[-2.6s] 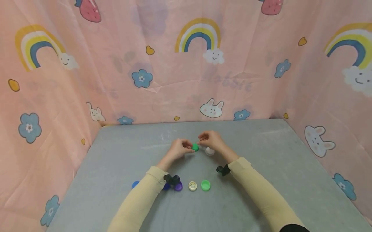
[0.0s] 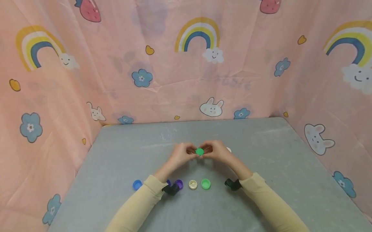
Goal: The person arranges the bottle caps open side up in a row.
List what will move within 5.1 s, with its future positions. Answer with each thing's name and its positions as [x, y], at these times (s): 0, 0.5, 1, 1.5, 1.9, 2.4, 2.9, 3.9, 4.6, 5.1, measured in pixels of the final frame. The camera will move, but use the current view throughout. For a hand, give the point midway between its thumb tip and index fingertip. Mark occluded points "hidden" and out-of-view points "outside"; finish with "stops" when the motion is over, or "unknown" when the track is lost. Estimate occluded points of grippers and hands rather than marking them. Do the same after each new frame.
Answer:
dark green bottle cap: [199, 152] [205, 158] [211, 166] [215, 174] [218, 178] [219, 175] [221, 174] [222, 175] [222, 179] [220, 182]
left hand: [204, 153] [209, 158] [215, 166] [220, 175] [222, 179] [223, 177] [224, 173] [225, 175] [225, 179] [224, 182]
right hand: [205, 152] [209, 159] [215, 166] [220, 174] [223, 178] [224, 175] [226, 173] [226, 175] [226, 180] [225, 183]

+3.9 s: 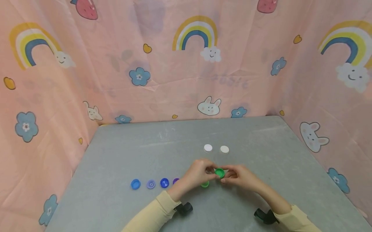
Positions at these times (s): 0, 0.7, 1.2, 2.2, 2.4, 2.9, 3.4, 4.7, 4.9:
dark green bottle cap: [220, 173] [220, 177] [218, 180] stops
left hand: [224, 173] [223, 177] [222, 180] [221, 179] [219, 173] [215, 154] [211, 147] stops
right hand: [224, 173] [224, 178] [223, 181] [224, 181] [225, 174] [222, 154] [217, 145] [214, 149] [214, 148]

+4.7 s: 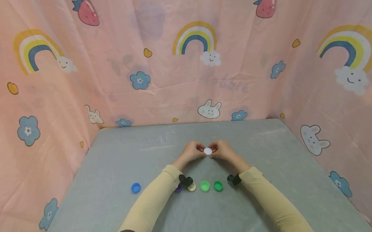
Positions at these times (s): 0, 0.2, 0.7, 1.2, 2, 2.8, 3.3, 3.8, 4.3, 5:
white bottle cap: [208, 151] [208, 151] [208, 149] [211, 152] [217, 163] [223, 170] [227, 171] stops
left hand: [211, 152] [211, 152] [211, 149] [214, 151] [220, 163] [226, 170] [229, 170] [230, 168] [232, 169] [232, 172]
right hand: [214, 152] [214, 151] [214, 149] [217, 151] [223, 164] [229, 171] [233, 170] [236, 169] [235, 168] [234, 171]

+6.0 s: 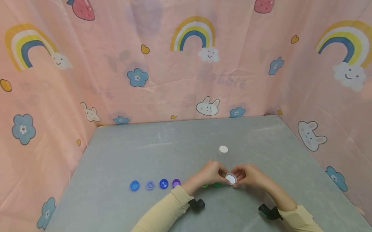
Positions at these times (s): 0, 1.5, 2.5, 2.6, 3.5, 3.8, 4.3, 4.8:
off-white bottle cap: [223, 150] [223, 150] [224, 150] [224, 150] [224, 148] [226, 152] [228, 159] [228, 166]
left hand: [234, 179] [230, 159] [224, 151] [225, 151] [225, 148] [227, 151] [229, 159] [229, 165]
right hand: [236, 180] [235, 156] [229, 150] [229, 150] [230, 148] [231, 152] [233, 159] [233, 165]

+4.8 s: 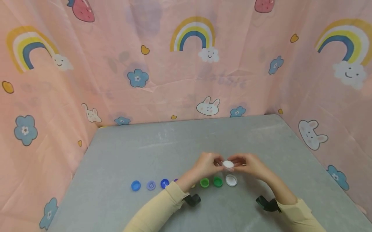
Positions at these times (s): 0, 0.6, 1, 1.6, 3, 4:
off-white bottle cap: [228, 165] [229, 165] [229, 165] [229, 166] [244, 173] [246, 179]
left hand: [230, 165] [231, 163] [232, 163] [233, 166] [247, 173] [249, 178]
right hand: [234, 164] [235, 163] [235, 162] [235, 162] [250, 173] [253, 179]

